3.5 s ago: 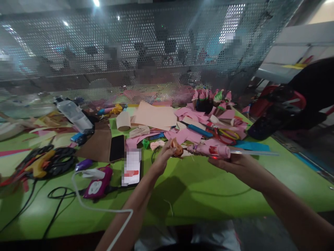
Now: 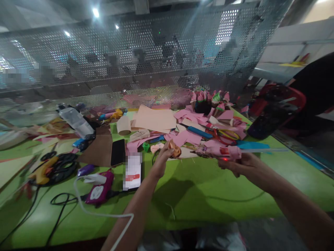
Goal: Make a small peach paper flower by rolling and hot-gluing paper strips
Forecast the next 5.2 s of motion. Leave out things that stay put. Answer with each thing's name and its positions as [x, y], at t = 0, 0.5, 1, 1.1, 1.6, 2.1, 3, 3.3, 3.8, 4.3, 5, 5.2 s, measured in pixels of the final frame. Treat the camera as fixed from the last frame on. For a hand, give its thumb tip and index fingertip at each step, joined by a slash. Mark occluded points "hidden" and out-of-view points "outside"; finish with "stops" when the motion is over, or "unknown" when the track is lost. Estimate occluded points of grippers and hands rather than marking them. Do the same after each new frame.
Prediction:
peach paper flower: [175, 149] [176, 151] [179, 155] [180, 155] [180, 155] [180, 156] [183, 158] stops
pink hot glue gun: [223, 153] [225, 167] hidden hidden hidden hidden hidden hidden hidden [226, 167] stops
left hand: [173, 150]/[176, 145] [174, 151]/[178, 150] [179, 154]/[181, 153] [180, 154]/[182, 154] [181, 156]/[186, 155] [181, 154]/[189, 155] [182, 156]/[189, 154] [182, 157]/[190, 157] [185, 158]/[192, 156] [184, 157]/[189, 155] [185, 159]/[190, 157] [184, 157]/[190, 152]
right hand: [218, 161]/[224, 169] [232, 169]/[243, 178] [191, 157]/[186, 159] [191, 157]/[184, 159] [189, 158]/[185, 163] [189, 160]/[188, 165] [192, 162]/[188, 164] [190, 162]/[188, 168] [191, 164]/[189, 166] [196, 162]/[192, 158] [193, 165]/[187, 162] [194, 163]/[189, 160]

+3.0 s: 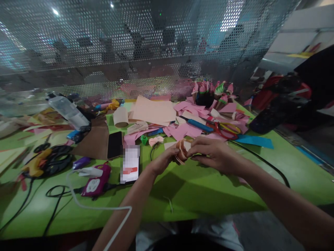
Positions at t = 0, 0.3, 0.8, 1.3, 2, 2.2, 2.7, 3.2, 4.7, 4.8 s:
peach paper flower: [182, 152] [181, 153] [182, 153] [182, 153] [182, 153] [182, 151] [180, 146] [177, 142] stops
left hand: [181, 150]/[188, 148] [181, 151]/[189, 150] [184, 152]/[191, 150] [183, 151]/[188, 149] [184, 153]/[189, 151] [183, 151]/[189, 145] [179, 147]/[183, 147] [179, 143]/[180, 137] [186, 148]/[180, 140] [186, 150]/[180, 141]
right hand: [192, 156]/[187, 158] [190, 156]/[187, 162] [190, 158]/[188, 161] [195, 157]/[191, 152] [192, 159]/[186, 156] [193, 157]/[189, 154] [194, 154]/[190, 148] [196, 149]/[194, 146] [194, 154]/[186, 147] [194, 154]/[185, 148]

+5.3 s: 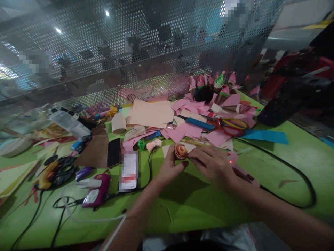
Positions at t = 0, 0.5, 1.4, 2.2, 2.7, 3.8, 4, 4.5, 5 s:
left hand: [187, 163]/[184, 146] [185, 160]/[185, 149] [186, 158]/[188, 150] [186, 154]/[186, 147] [180, 150]/[180, 142] [181, 151]/[182, 147] [184, 154]/[184, 147] [187, 157]/[187, 148] [189, 158]/[188, 148]

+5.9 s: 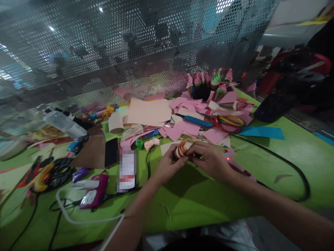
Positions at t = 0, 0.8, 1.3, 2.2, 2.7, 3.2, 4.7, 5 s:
peach paper flower: [182, 149] [179, 148] [177, 148] [176, 150] [179, 152] [178, 150] [174, 148] [171, 146]
left hand: [187, 157]/[185, 145] [184, 155]/[184, 145] [182, 154]/[181, 144] [182, 156]/[181, 150] unknown
right hand: [187, 155]/[186, 158] [187, 153]/[183, 155] [188, 150]/[188, 153] [188, 152]/[185, 155] [188, 155]/[184, 156] [188, 153]/[185, 154] [187, 153]/[181, 152] [190, 149]/[183, 145]

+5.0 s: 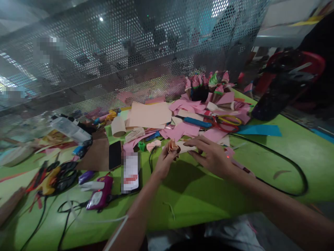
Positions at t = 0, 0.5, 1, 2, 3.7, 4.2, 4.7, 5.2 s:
peach paper flower: [172, 147] [169, 143] [168, 140] [167, 140] [169, 143] stops
pink hot glue gun: [228, 155] [228, 155] [227, 159] [205, 140] [198, 142] stops
left hand: [178, 150]/[177, 146] [174, 148]/[175, 141] [172, 146]/[174, 140] [170, 146]/[172, 137] [172, 147]/[174, 141] [172, 147]/[174, 143] stops

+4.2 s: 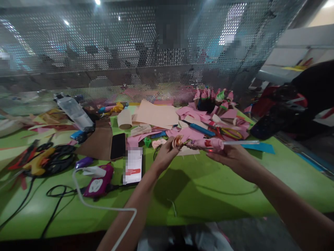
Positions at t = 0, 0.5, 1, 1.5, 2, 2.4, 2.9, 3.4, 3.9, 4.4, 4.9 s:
peach paper flower: [177, 142] [178, 143] [178, 143] [178, 142] [178, 142] [176, 140] [177, 143] [180, 144] [180, 144] [181, 146] [183, 146]
pink hot glue gun: [208, 144] [208, 145] [208, 146] [212, 146] [217, 147] [220, 148] [221, 163] hidden hidden hidden hidden
left hand: [181, 145]/[182, 142] [182, 146]/[182, 146] [181, 146]/[182, 144] [182, 146]/[182, 145] [181, 146]/[182, 144] [180, 146]/[180, 137] [182, 148]/[184, 145] [184, 151]/[187, 149] [183, 152]/[187, 150] stops

